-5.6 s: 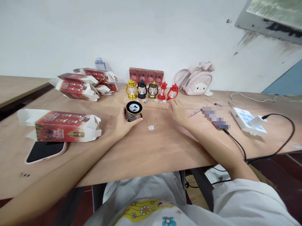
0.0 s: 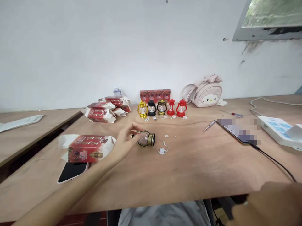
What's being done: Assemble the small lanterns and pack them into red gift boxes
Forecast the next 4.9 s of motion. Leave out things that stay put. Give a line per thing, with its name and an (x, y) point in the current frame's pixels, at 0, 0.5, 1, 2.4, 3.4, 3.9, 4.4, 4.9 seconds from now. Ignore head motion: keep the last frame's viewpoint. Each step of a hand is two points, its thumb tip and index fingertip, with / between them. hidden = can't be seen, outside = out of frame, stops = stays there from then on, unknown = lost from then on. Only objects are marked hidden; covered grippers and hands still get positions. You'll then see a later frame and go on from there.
bronze mini lantern: (144, 138) (145, 137) (149, 134) (152, 140) stops
left hand: (141, 132)/(140, 130) (147, 144)/(145, 130) (151, 142)/(148, 128) (155, 145)/(156, 131) (152, 146)/(159, 133) (154, 144)/(157, 131) stops

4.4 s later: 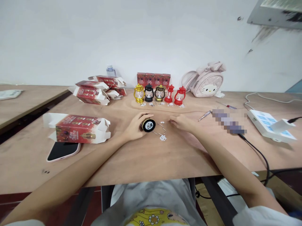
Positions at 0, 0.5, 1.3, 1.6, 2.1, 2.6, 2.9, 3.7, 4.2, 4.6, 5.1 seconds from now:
left hand: (149, 129)/(154, 116) (149, 129)/(153, 117) (146, 132)/(156, 120) (146, 133)/(156, 121) (146, 133)/(156, 121) (146, 133)/(155, 120) (146, 133)/(156, 120) (146, 126)/(147, 113) (147, 127)/(148, 115) (149, 130)/(151, 118) (150, 131)/(152, 118)
right hand: (173, 122)/(169, 123) (171, 121)/(167, 122) (155, 136)/(150, 136) (155, 136)/(150, 136) (155, 136)/(149, 136) (156, 135)/(153, 137) (156, 134)/(151, 135) (166, 121)/(162, 121) (163, 120)/(161, 121) (157, 127)/(155, 130) (155, 128)/(150, 130)

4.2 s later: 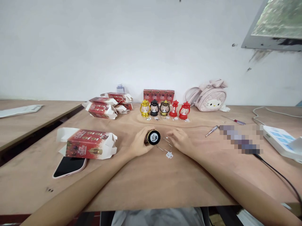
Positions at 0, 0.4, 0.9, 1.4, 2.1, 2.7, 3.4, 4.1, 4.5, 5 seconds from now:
bronze mini lantern: (152, 137) (154, 140) (155, 140) (153, 136) (150, 135) (153, 138) (154, 140) (155, 142) (155, 143) (153, 138)
white battery cover: (169, 155) (169, 155) hidden hidden (169, 152) (165, 139) (160, 143) (160, 145) (160, 146) (158, 139)
left hand: (153, 143)/(155, 130) (155, 146)/(157, 133) (156, 146)/(158, 133) (154, 140)/(154, 130) (152, 139)/(153, 127) (156, 143)/(156, 130) (157, 145)/(158, 132) (159, 148)/(161, 135) (159, 148)/(162, 135) (157, 143)/(157, 130)
right hand: (170, 136)/(167, 137) (164, 144)/(162, 147) (162, 144)/(157, 146) (158, 149)/(149, 142) (169, 158)/(164, 155) (163, 142)/(163, 136) (163, 145)/(160, 145) (166, 144)/(158, 147) (166, 144)/(158, 148) (162, 150)/(153, 142)

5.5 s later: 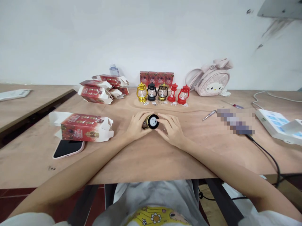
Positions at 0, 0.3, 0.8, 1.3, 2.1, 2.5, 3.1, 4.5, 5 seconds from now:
small clear plastic battery tab: hidden hidden hidden hidden hidden hidden (161, 123) (156, 128) (157, 127)
left hand: (154, 127)/(154, 114) (155, 131)/(156, 116) (154, 129)/(155, 115) (151, 127)/(155, 120) (151, 125)/(151, 115) (151, 126)/(152, 116) (152, 125)/(151, 114) (155, 130)/(154, 117) (155, 129)/(154, 117)
right hand: (157, 128)/(156, 120) (156, 133)/(156, 125) (162, 131)/(154, 130) (160, 131)/(158, 131) (166, 121)/(162, 119) (164, 121)/(163, 123) (164, 125)/(160, 123) (159, 129)/(157, 130) (161, 130)/(157, 130)

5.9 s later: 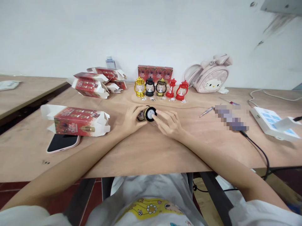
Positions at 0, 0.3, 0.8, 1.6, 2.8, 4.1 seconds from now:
bronze mini lantern: (147, 114) (136, 105) (137, 106) (142, 109) (144, 112) (148, 111)
white battery cover: (151, 114) (136, 100) hidden hidden hidden hidden
thin wire lantern handle: hidden hidden (151, 122) (158, 122) (157, 120) (162, 113)
left hand: (149, 120)/(148, 108) (141, 108)/(136, 105) (140, 105)/(136, 103) (140, 107)/(142, 105) (143, 110)/(146, 108) (150, 116)/(141, 109)
right hand: (158, 123)/(152, 117) (154, 125)/(157, 121) (156, 123)/(157, 126) (160, 114)/(161, 116) (160, 115)/(160, 118) (162, 120)/(160, 113)

